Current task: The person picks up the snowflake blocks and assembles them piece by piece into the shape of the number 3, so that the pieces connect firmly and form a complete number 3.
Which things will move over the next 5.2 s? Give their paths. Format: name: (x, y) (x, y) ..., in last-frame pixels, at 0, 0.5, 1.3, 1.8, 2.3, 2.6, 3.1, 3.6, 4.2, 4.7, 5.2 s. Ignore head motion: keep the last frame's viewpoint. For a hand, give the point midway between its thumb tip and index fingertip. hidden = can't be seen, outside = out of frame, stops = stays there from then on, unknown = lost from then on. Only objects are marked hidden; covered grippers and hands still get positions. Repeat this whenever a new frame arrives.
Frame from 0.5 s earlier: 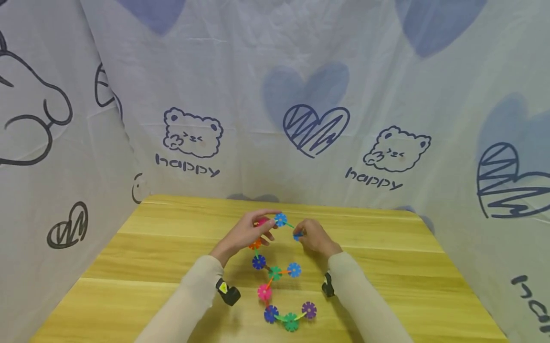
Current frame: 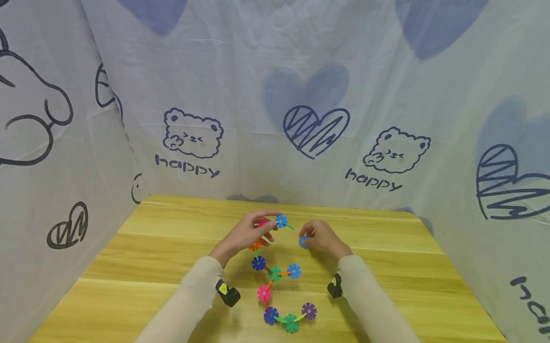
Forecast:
multicolored snowflake block assembly shaped like a 3: (275, 274) (276, 274) (276, 275) (278, 274) (286, 268) (286, 266) (283, 266) (272, 245) (266, 231) (266, 214) (274, 223)
light blue snowflake block: (303, 241) (303, 231) (299, 231) (299, 233) (296, 229) (295, 227) (293, 221) (269, 199) (252, 192) (244, 207) (235, 224)
left hand: (277, 216) (278, 217) (279, 216) (280, 217) (279, 212) (279, 212) (271, 211) (249, 198) (236, 190) (231, 186) (236, 201)
right hand: (298, 236) (299, 225) (296, 226) (295, 224) (294, 221) (294, 219) (296, 218) (288, 256) (282, 253) (293, 226) (299, 221)

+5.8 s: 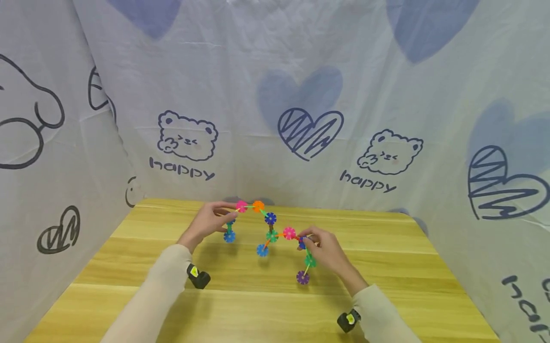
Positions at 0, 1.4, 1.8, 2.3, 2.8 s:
multicolored snowflake block assembly shaped like a 3: (272, 236) (278, 261) stops
light blue snowflake block: (229, 236) (257, 240) (257, 236) stops
left hand: (238, 210) (260, 228) stops
right hand: (297, 235) (284, 273) (282, 292) (287, 301) (283, 299)

